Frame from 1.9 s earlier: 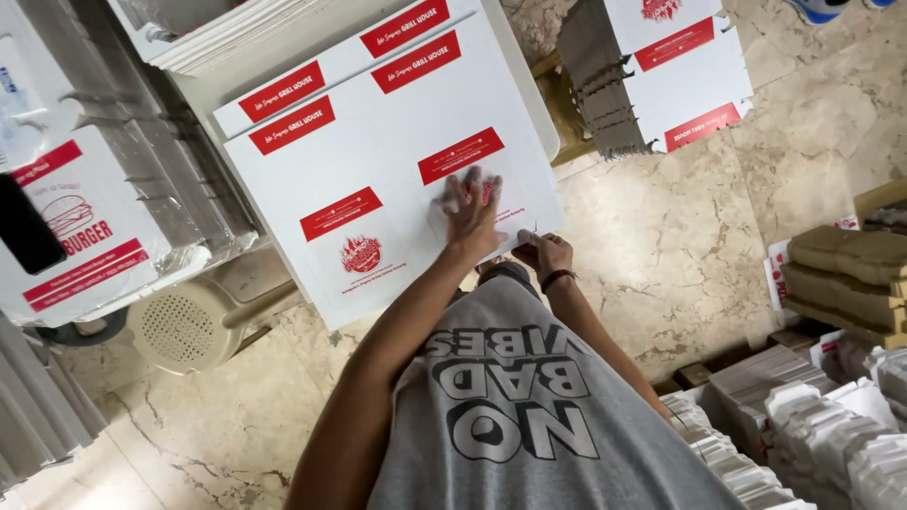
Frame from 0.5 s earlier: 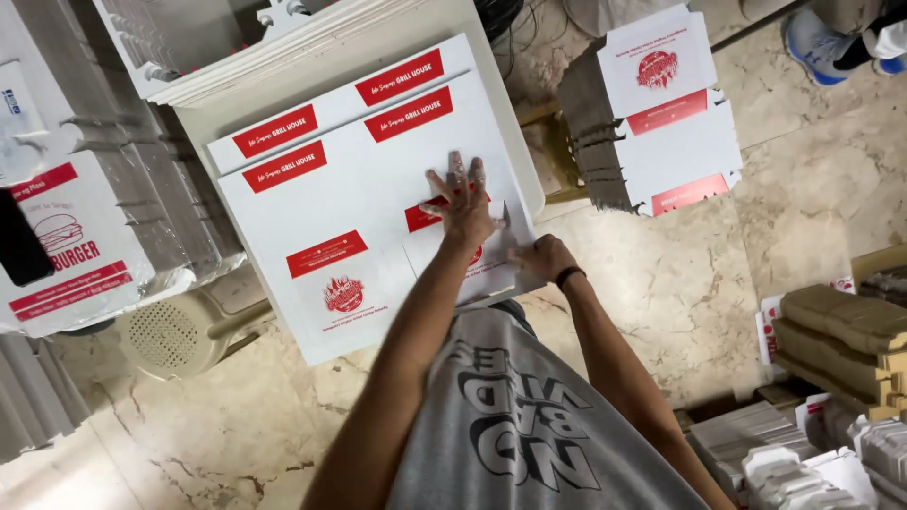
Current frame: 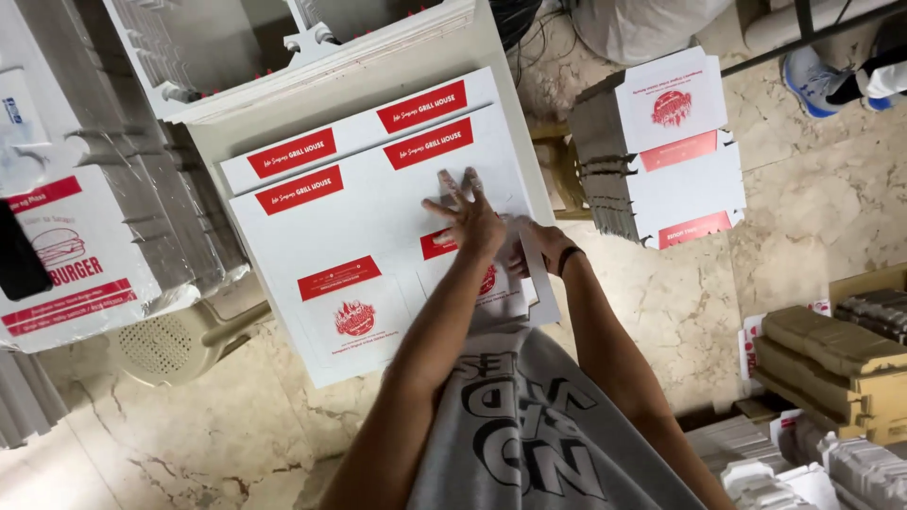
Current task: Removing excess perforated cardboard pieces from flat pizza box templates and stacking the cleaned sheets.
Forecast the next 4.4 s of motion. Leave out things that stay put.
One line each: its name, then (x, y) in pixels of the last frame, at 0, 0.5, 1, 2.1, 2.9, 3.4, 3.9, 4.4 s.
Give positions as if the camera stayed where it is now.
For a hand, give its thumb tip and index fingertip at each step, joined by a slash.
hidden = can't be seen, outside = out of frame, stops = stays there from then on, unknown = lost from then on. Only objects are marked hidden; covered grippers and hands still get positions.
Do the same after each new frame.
flat white pizza box blank with red logo: (326, 259) (327, 258) (325, 250) (323, 259) (333, 254) (336, 238) (330, 251) (337, 250)
left hand: (496, 222)/(472, 172) (504, 218)/(468, 169) (492, 219)/(466, 167) (482, 212)/(497, 178) (465, 246)/(468, 213) (424, 297)/(423, 257) (457, 276)/(470, 220) (391, 336)/(393, 277)
right hand: (527, 215)/(511, 250) (527, 209)/(526, 235) (525, 205)/(512, 243) (487, 134)/(510, 154) (583, 305)/(571, 301) (449, 313)/(447, 315) (442, 322)/(444, 343) (409, 332)/(417, 344)

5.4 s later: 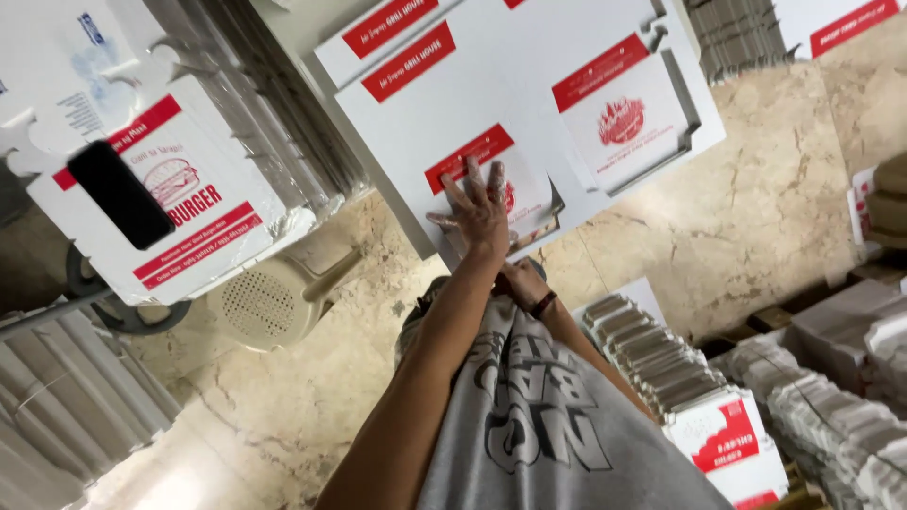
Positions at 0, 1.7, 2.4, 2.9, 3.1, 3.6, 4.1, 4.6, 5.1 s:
large perforated white cardboard sheet with red print: (522, 106) (525, 111) (492, 87) (539, 116) (532, 114) (538, 94) (535, 92) (549, 76) (537, 100)
flat white pizza box blank with red logo: (456, 142) (458, 148) (442, 131) (478, 144) (467, 151) (468, 136) (470, 138) (477, 122) (469, 139)
left hand: (502, 236)/(496, 175) (408, 205)/(440, 217) (375, 184)/(414, 204) (392, 167)/(426, 179) (400, 182)/(422, 179) (447, 208)/(481, 207) (522, 125)/(464, 104) (519, 138)/(464, 103) (542, 147)/(529, 149)
right hand: (507, 267)/(497, 275) (411, 204)/(452, 208) (413, 194)/(445, 209) (448, 196)/(438, 181) (454, 192)/(460, 177) (558, 172)/(599, 186) (540, 145)/(536, 167) (592, 105)/(593, 144) (555, 146)/(569, 159)

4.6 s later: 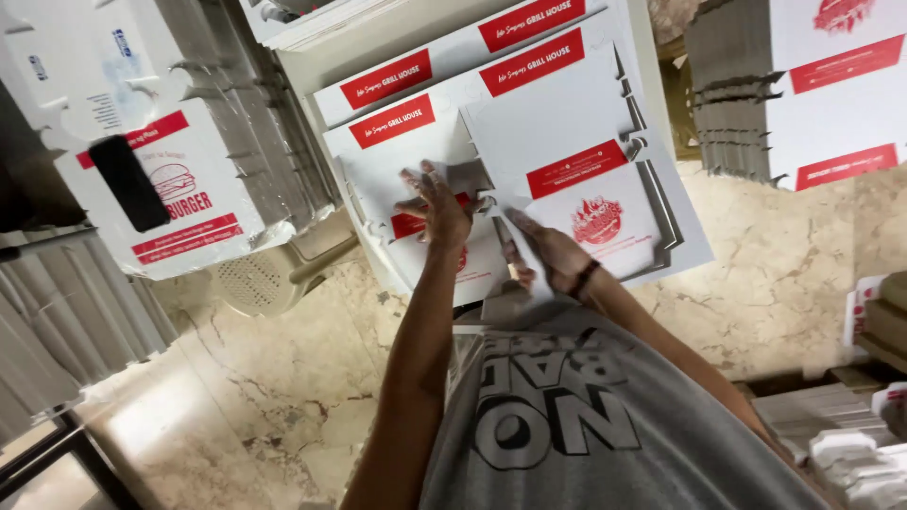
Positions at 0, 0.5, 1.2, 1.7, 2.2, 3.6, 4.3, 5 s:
large perforated white cardboard sheet with red print: (496, 170) (485, 186) (488, 188) (492, 186) (487, 184) (467, 187) (521, 230) (462, 197)
flat white pizza box blank with red logo: (422, 198) (417, 208) (419, 208) (421, 206) (414, 205) (402, 203) (446, 250) (537, 185)
left hand: (470, 209)/(425, 169) (476, 233)/(473, 225) (477, 203)/(503, 221) (481, 193)/(511, 204) (465, 188)/(502, 203) (466, 119)/(443, 70) (521, 196)/(514, 179) (446, 281)/(449, 284)
right hand: (515, 217)/(509, 250) (486, 236)/(511, 240) (499, 206)/(528, 216) (501, 202)/(534, 214) (496, 182)/(522, 208) (560, 261)/(545, 284) (586, 298)/(570, 292) (394, 101)/(400, 62)

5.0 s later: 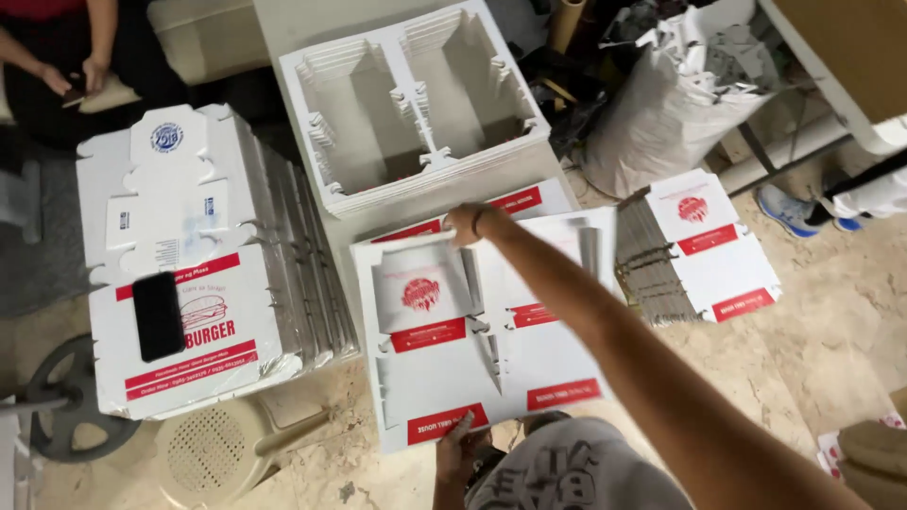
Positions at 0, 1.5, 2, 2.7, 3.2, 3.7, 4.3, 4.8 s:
large perforated white cardboard sheet with red print: (489, 326) (473, 305) (474, 296) (471, 297) (480, 306) (478, 301) (476, 302) (477, 312)
flat white pizza box blank with red logo: (550, 312) (532, 290) (530, 292) (530, 296) (534, 302) (532, 297) (535, 294) (537, 302)
left hand: (472, 412)/(473, 417) (582, 343)/(568, 312) (596, 348)/(577, 309) (600, 346)/(577, 309) (583, 337)/(579, 299) (535, 360)/(556, 333) (522, 359)/(557, 358) (519, 355)/(556, 351)
right hand: (444, 250)/(446, 229) (610, 325)/(607, 322) (608, 343)/(615, 342) (611, 348)/(612, 357) (603, 359)/(625, 375) (583, 365)/(577, 386) (544, 380)/(544, 396) (511, 396)/(511, 411)

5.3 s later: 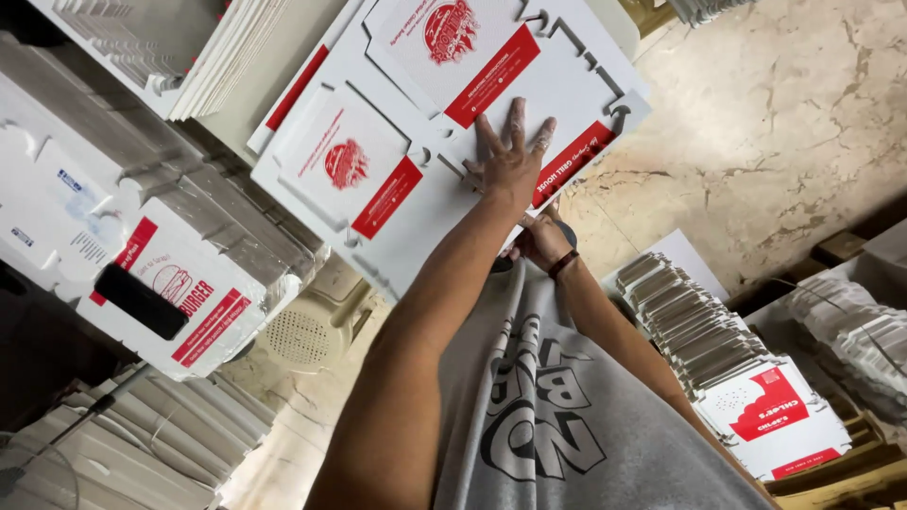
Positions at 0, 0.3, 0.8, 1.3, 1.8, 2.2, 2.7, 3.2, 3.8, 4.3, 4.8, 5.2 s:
large perforated white cardboard sheet with red print: (437, 142) (439, 138) (433, 142) (433, 144) (432, 145) (468, 145) (491, 111) (463, 118) (453, 129) (515, 33) stops
flat white pizza box blank with red logo: (503, 88) (503, 89) (504, 83) (501, 75) (507, 79) (506, 90) outside outside outside outside outside outside
left hand: (511, 174)/(548, 120) (508, 175)/(552, 115) (511, 161)/(555, 106) (572, 175)/(573, 125) (604, 172)/(599, 165) (553, 222)/(561, 215) (560, 194)/(556, 193) (558, 179)/(554, 176) (547, 194)/(548, 177) outside outside outside
right hand: (507, 209)/(512, 226) (511, 207)/(519, 229) (515, 225)/(530, 250) (617, 116)/(630, 114) (610, 141)/(603, 144) (585, 128)/(575, 142) outside/(797, 13) outside outside outside outside outside

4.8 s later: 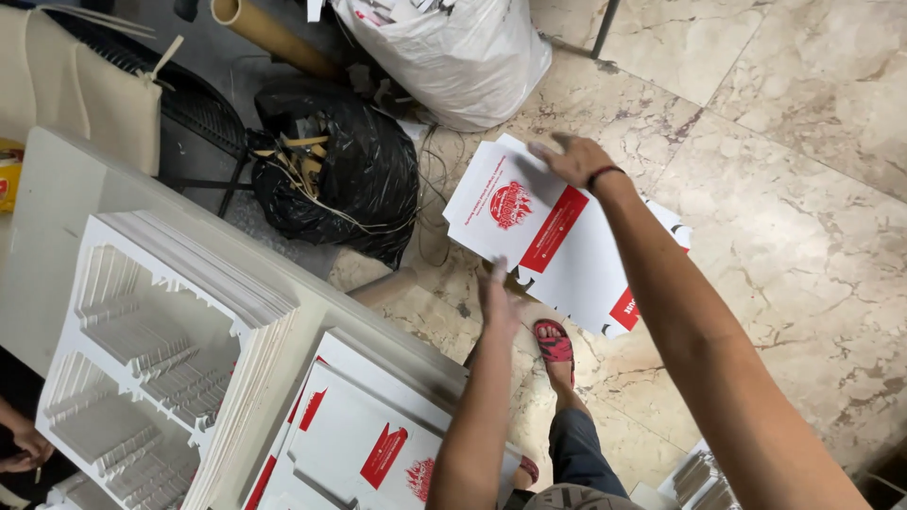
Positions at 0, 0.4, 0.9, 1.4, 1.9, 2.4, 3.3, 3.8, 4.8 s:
large perforated white cardboard sheet with red print: (361, 475) (361, 475) (361, 475) (368, 487) outside outside outside (378, 507) outside
left hand: (504, 255)/(490, 269) (507, 237)/(485, 244) (383, 448)/(334, 412) outside outside outside outside outside outside
right hand: (533, 151)/(554, 142) (512, 146)/(523, 135) (555, 439)/(547, 413) (490, 493)/(502, 477) outside outside outside outside outside

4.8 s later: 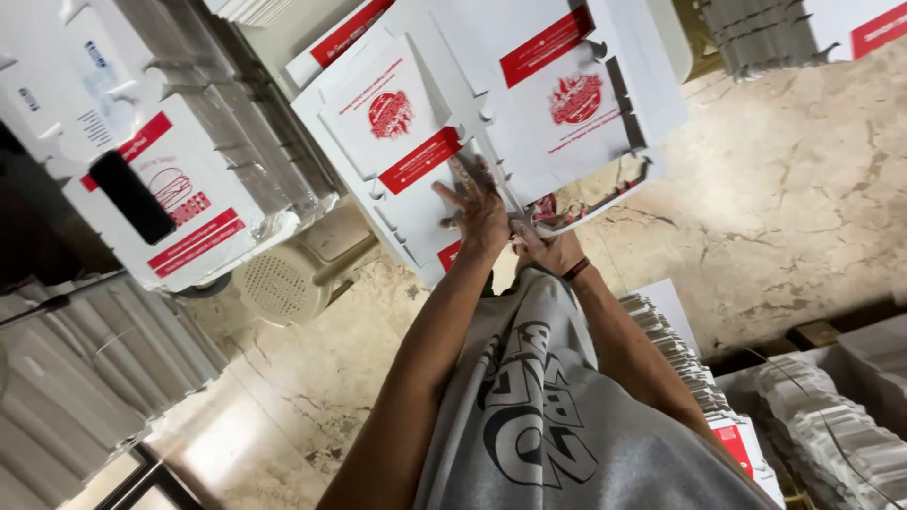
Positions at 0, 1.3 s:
left hand: (510, 226)/(478, 167) (436, 254)/(470, 231)
right hand: (521, 240)/(523, 239) (430, 279)/(438, 286)

